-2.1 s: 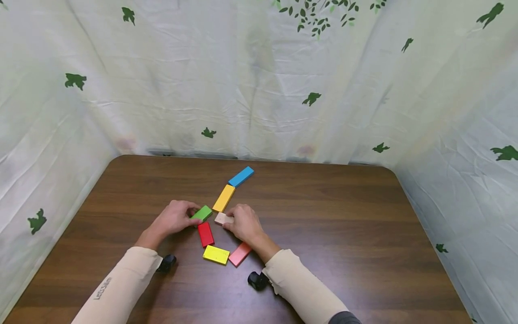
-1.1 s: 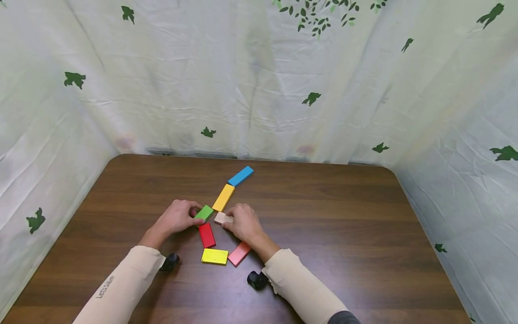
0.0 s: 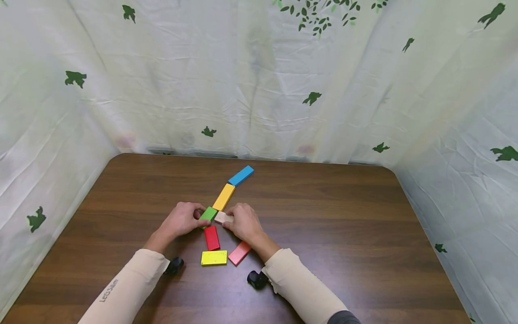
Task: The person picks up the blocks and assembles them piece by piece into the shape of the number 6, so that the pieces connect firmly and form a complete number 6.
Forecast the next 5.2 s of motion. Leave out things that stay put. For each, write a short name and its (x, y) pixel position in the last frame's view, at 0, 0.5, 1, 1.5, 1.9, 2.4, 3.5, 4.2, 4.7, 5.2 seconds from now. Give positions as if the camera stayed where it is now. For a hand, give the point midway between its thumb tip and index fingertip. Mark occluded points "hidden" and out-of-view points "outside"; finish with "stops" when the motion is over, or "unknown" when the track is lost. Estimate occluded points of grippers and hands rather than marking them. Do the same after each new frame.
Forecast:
left hand: (201, 218) (202, 219) (202, 218) (197, 220) (198, 215) (209, 210) stops
right hand: (217, 220) (217, 220) (217, 220) (217, 220) (217, 220) (217, 220) (214, 220) (205, 239) (207, 240) (203, 242)

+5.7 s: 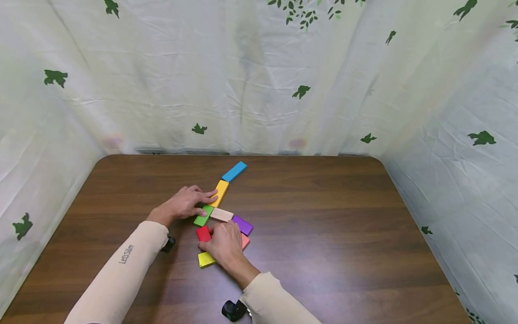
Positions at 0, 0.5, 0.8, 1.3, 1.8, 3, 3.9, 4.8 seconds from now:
right hand: (197, 241) (196, 236) (211, 228) (206, 255) (206, 257) (208, 255) (197, 245) (194, 245)

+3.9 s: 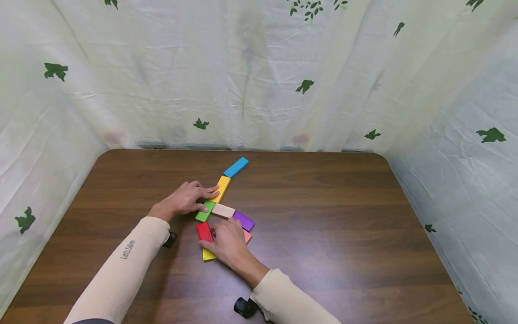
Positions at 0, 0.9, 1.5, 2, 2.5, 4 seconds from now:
right hand: (199, 241) (195, 242) (194, 241) (198, 241) (208, 252) (230, 250)

